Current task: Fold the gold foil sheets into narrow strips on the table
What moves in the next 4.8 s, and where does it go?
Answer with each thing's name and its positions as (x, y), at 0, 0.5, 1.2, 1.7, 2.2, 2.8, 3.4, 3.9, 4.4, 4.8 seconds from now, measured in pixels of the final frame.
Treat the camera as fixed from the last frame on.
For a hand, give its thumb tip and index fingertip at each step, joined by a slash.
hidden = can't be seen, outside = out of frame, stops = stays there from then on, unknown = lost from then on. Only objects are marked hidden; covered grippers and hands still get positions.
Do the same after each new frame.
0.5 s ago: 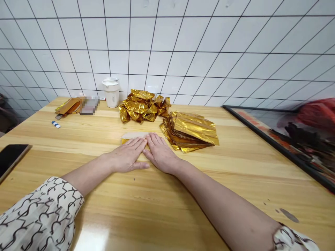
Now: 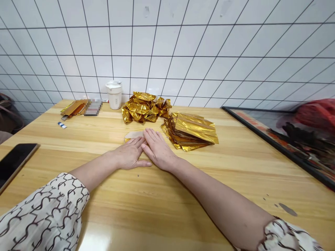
left hand: (152, 165)/(150, 140) (147, 164)/(146, 141) (143, 164)/(143, 141) (132, 149)/(133, 143) (137, 150)/(141, 151) (137, 148)/(141, 150) (129, 145)/(130, 148) (123, 144)/(126, 144) (120, 144)/(126, 144) (118, 143)/(126, 143)
right hand: (140, 145)/(140, 132) (136, 138)/(134, 134) (141, 138)/(136, 132) (151, 137)/(143, 131) (152, 137)/(144, 129) (140, 143)/(136, 143) (147, 141)/(141, 142) (151, 139)/(146, 139) (135, 150)/(131, 146) (135, 150)/(131, 146)

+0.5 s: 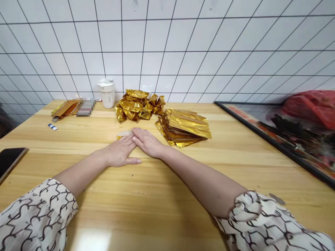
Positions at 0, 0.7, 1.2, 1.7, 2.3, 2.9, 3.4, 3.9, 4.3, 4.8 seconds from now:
gold foil sheet with pale backing: (129, 135) (131, 135) (136, 137) (136, 136) (133, 136) stops
left hand: (142, 162)/(142, 139) (138, 163)/(138, 139) (127, 147)/(128, 141) (132, 149)/(136, 149) (132, 147)/(136, 149) (123, 143)/(125, 146) (117, 143)/(121, 143) (114, 143)/(121, 143) (113, 142)/(121, 142) (117, 139)/(122, 140)
right hand: (131, 137)/(129, 132) (136, 136)/(131, 130) (146, 135)/(138, 129) (147, 135)/(139, 127) (135, 141)/(132, 142) (142, 139)/(136, 140) (146, 136)/(141, 137) (130, 148)/(126, 145) stops

